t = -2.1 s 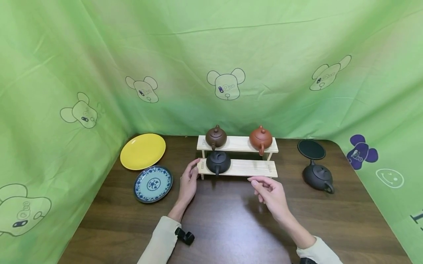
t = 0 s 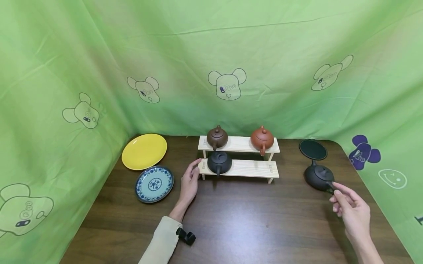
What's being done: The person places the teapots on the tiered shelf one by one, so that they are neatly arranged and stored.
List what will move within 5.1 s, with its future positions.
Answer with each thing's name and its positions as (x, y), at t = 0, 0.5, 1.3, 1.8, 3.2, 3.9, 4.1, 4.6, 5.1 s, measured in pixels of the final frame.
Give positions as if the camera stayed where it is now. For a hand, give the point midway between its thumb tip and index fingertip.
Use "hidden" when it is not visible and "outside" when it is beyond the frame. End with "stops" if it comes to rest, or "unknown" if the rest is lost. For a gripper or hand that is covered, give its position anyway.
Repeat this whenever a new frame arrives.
black clay teapot: (319, 177) (320, 177) (319, 179) (319, 182) (317, 181) (310, 181) (308, 182) (298, 183) (286, 186)
right hand: (338, 188) (338, 192) (327, 195) (324, 196) (320, 197) (312, 199) (309, 200) (300, 202) (290, 205)

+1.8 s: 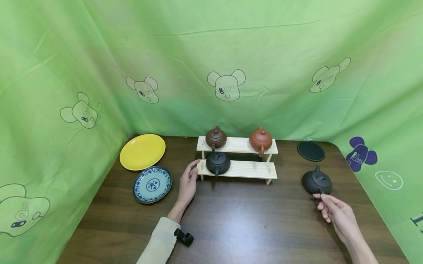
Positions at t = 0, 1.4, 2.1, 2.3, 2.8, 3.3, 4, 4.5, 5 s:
black clay teapot: (317, 183) (315, 182) (309, 182) (306, 182) (296, 184) (284, 186) (269, 182) (264, 177) (262, 173)
right hand: (322, 197) (318, 198) (310, 199) (307, 200) (298, 203) (288, 206) (275, 202) (269, 195) (264, 189)

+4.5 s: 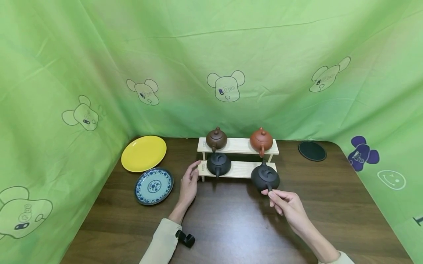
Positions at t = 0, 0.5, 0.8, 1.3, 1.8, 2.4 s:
black clay teapot: (265, 177) (263, 174) (261, 170) (260, 167) stops
right hand: (270, 196) (265, 190) (263, 186) (260, 182) (260, 180) (263, 181)

